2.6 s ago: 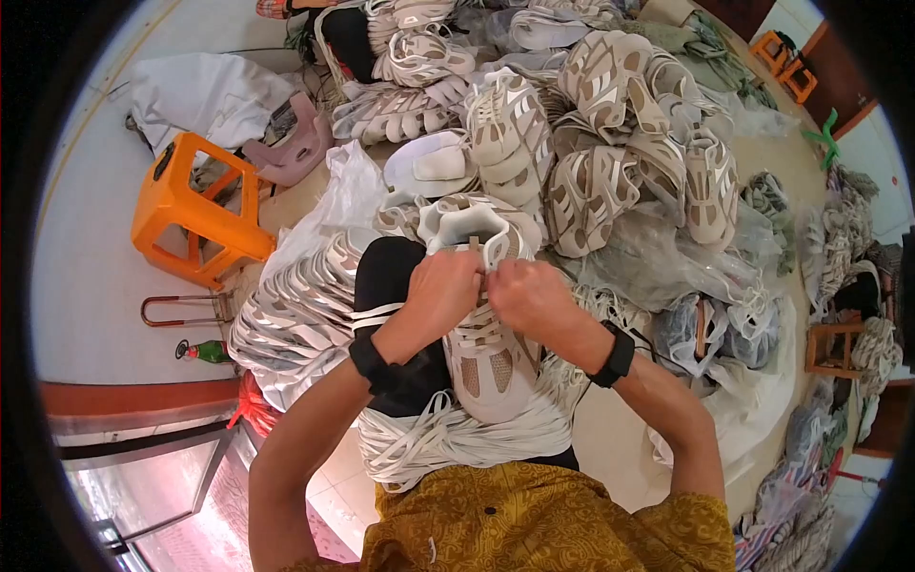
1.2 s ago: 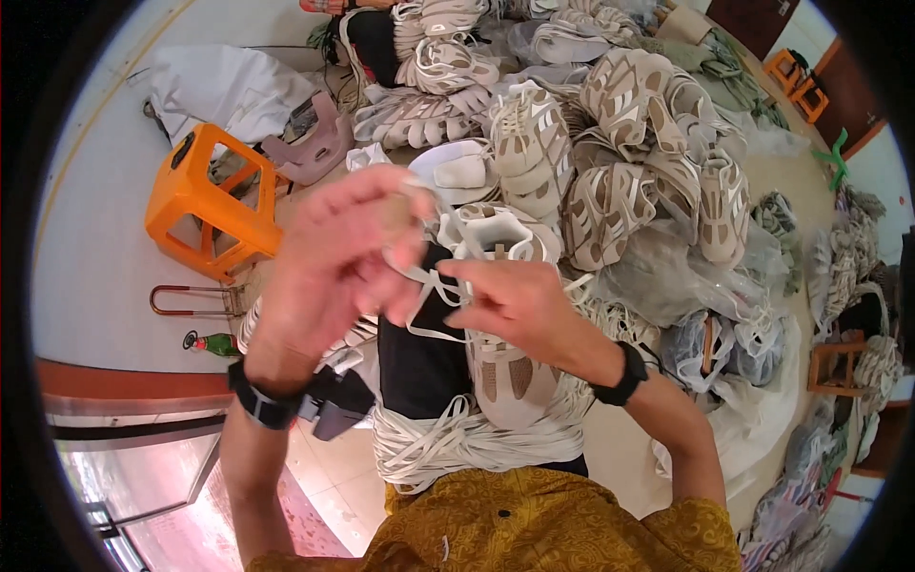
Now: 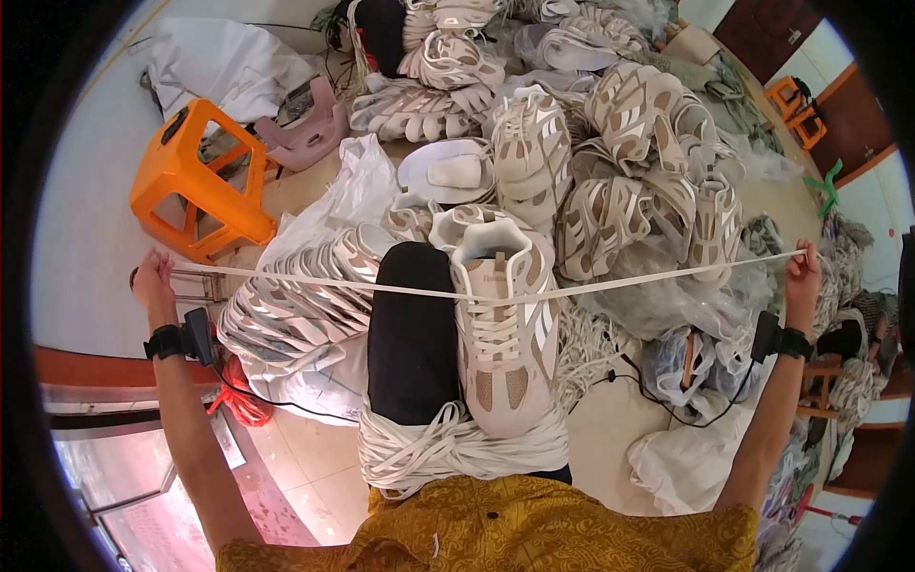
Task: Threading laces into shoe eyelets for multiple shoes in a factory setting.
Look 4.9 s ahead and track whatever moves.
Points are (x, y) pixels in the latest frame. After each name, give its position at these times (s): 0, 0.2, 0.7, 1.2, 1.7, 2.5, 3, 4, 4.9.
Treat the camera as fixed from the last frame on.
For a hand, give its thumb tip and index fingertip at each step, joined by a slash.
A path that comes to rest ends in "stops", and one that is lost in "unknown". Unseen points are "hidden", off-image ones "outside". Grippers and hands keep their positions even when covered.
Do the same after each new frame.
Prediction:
cream shoelace: (496, 303) (495, 304) (495, 307) (497, 317) (497, 319) (494, 319) (497, 334) (494, 316) (498, 298)
left hand: (149, 253)/(152, 248) (163, 243)/(165, 234) (455, 282)/(457, 273) (452, 299)/(452, 297) (462, 297)/(458, 299) (465, 297)/(461, 292) (493, 289)/(491, 286) (431, 279)/(446, 276) (310, 227)/(313, 216)
right hand: (813, 245)/(807, 240) (829, 272)/(825, 266) (510, 305)/(506, 298) (513, 328)/(511, 319) (513, 332)/(511, 321) (539, 299)/(539, 295) (523, 298)/(528, 296) (504, 332)/(512, 319) (726, 240)/(716, 234)

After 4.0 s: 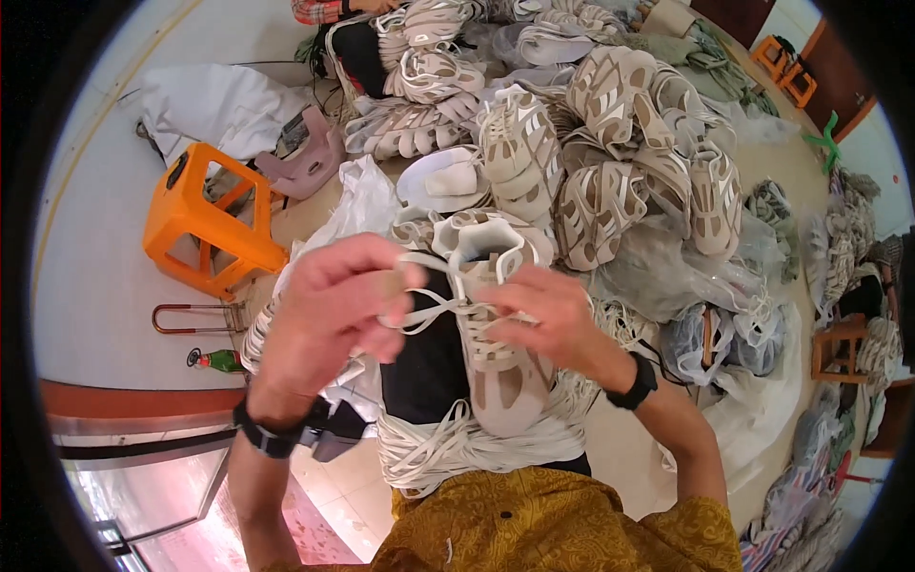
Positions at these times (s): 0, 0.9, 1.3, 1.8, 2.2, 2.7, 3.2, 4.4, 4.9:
cream shoelace: (472, 310) (497, 296) (502, 304) (498, 305) (498, 305) (499, 306) (495, 306) (491, 321) (488, 322)
left hand: (395, 281)/(412, 277) (309, 254)/(311, 242) (465, 329)/(472, 324) (437, 291)/(444, 284) (446, 295)/(444, 294) (455, 287)/(457, 281) (459, 299)/(457, 293) (498, 276)/(501, 281) (496, 283)/(493, 288)
right hand: (492, 326)/(498, 313) (718, 206)/(707, 201) (646, 214)/(633, 212) (589, 252)/(578, 253) (586, 255)/(576, 258) (568, 265)/(559, 265) (534, 283)/(534, 280) (523, 285)/(530, 284) (527, 282)/(530, 279)

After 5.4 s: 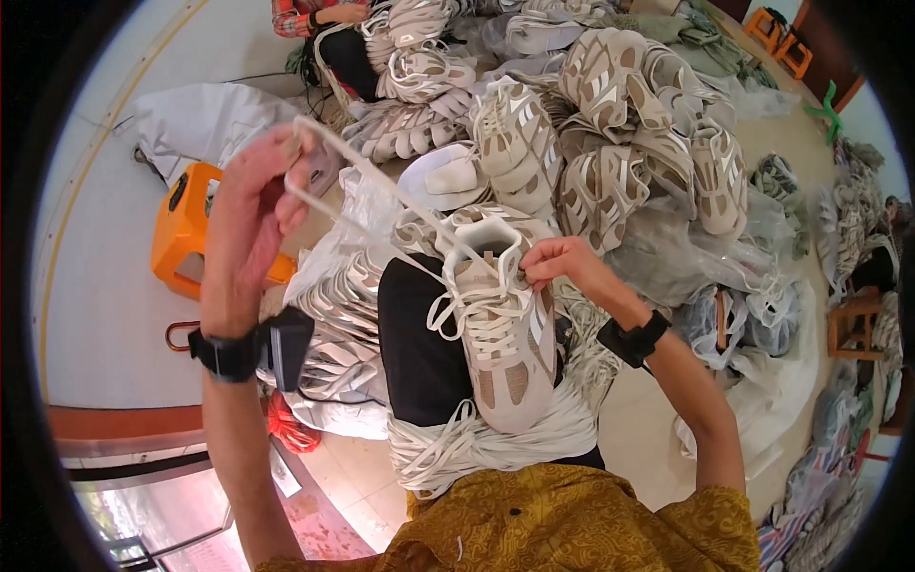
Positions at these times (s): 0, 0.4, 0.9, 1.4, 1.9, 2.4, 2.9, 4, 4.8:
beige sneaker upper: (502, 326) (500, 322) (433, 324) (365, 212) (467, 190) (508, 120) stops
cream shoelace: (479, 303) (477, 314) (386, 331) (318, 222) (461, 172) (491, 117) stops
beige sneaker upper: (508, 219) (508, 219) (506, 234) (511, 167) (492, 311) (508, 322) (524, 286) (542, 285) (547, 255)
beige sneaker upper: hidden hidden hidden hidden hidden hidden (495, 208) (488, 202) (456, 155)
left hand: (284, 141)/(303, 141) (480, 239)/(469, 230) (408, 262)/(409, 263) (287, 165)/(302, 159) (390, 133)/(375, 129) (456, 268)/(457, 257) (479, 236)/(462, 253) (457, 183)/(468, 203) (418, 157)/(427, 156)
right hand: (532, 272)/(527, 271) (562, 298)/(558, 297) (540, 254)/(546, 245) (569, 185)/(567, 168) (541, 380)/(540, 340) (536, 399)/(536, 356) (557, 340)/(543, 292) (590, 376)/(592, 324) (610, 362)/(613, 304)

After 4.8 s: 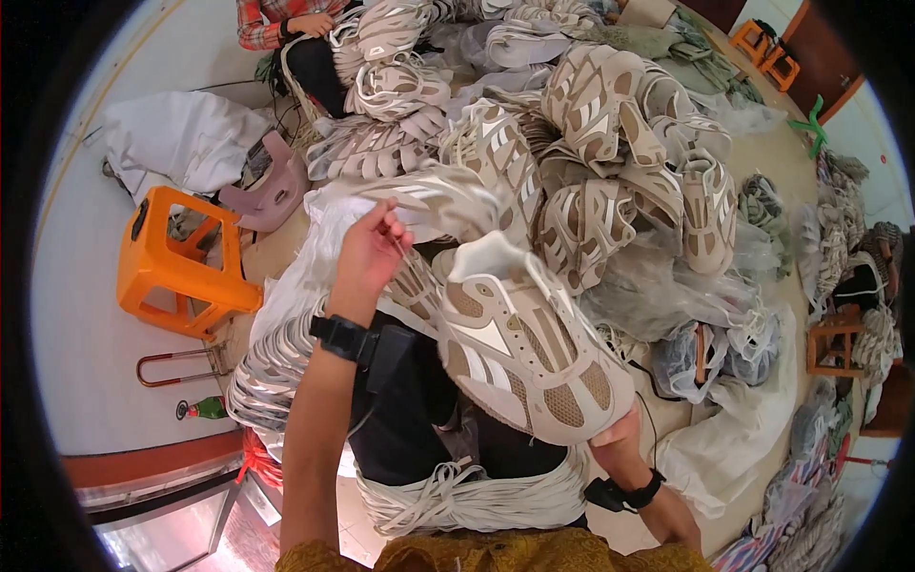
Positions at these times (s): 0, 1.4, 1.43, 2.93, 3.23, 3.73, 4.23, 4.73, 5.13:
beige sneaker upper: (526, 343) (500, 384) (501, 386) (472, 442) (472, 442) (472, 442) (468, 395) (465, 391) (471, 384)
cream shoelace: hidden (547, 485) (547, 485) (560, 394) (562, 385) (492, 454) (507, 389) (492, 406) (484, 411)
left hand: (383, 203)/(393, 201) (477, 350)/(462, 309) (478, 357)/(467, 315) (451, 475)/(452, 484) (452, 459)/(459, 470) (498, 438)/(528, 428) (509, 466)/(522, 441) (495, 477)/(508, 455) (490, 476)/(508, 454)
right hand: (588, 439)/(593, 372) (562, 486)/(559, 484) (562, 487)/(560, 486) (685, 310)/(679, 313) (714, 318)/(712, 306) (511, 466)/(495, 468) (515, 386)/(513, 375) (500, 400)/(505, 398) (494, 411)/(499, 407)

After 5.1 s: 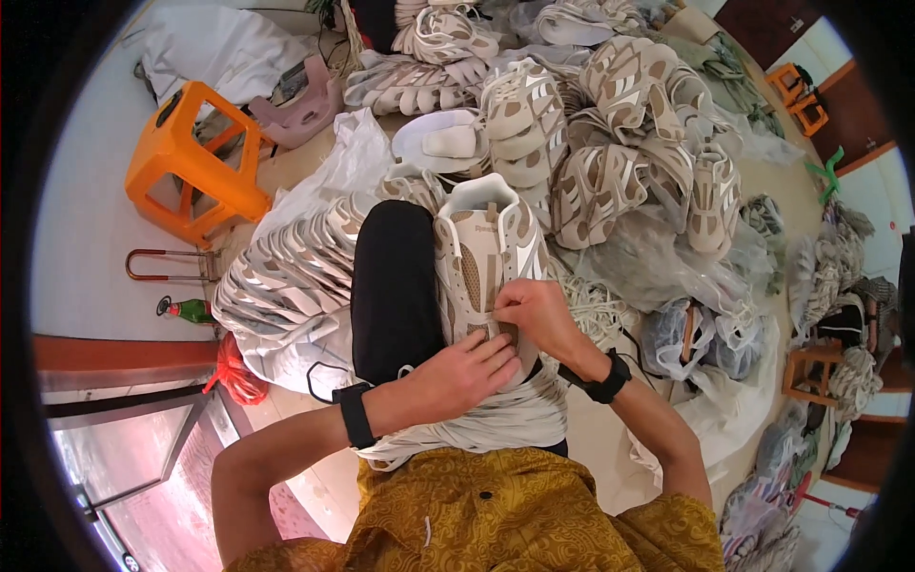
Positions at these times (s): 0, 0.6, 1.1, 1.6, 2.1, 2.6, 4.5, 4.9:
cream shoelace: (493, 313) (496, 310) (498, 296) (489, 291) (457, 312) (463, 302) hidden hidden
left hand: (488, 384)/(511, 359) (465, 384)/(498, 352) (480, 319)/(485, 305) (490, 312)/(476, 307) (447, 325)/(446, 313) (263, 246)/(291, 246) unknown
right hand: (503, 313)/(509, 312) (509, 302)/(507, 304) (510, 306)/(508, 291) (501, 309)/(500, 288) (463, 334)/(466, 321) (547, 320)/(551, 293) unknown

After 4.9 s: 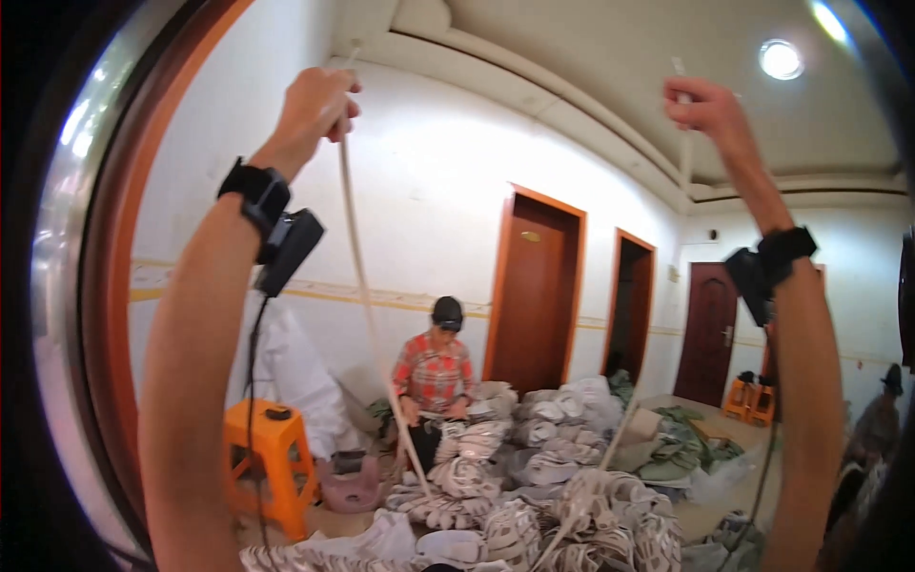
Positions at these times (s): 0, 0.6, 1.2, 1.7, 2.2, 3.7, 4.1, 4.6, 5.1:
cream shoelace: (375, 343) (442, 537) outside outside outside outside outside outside outside

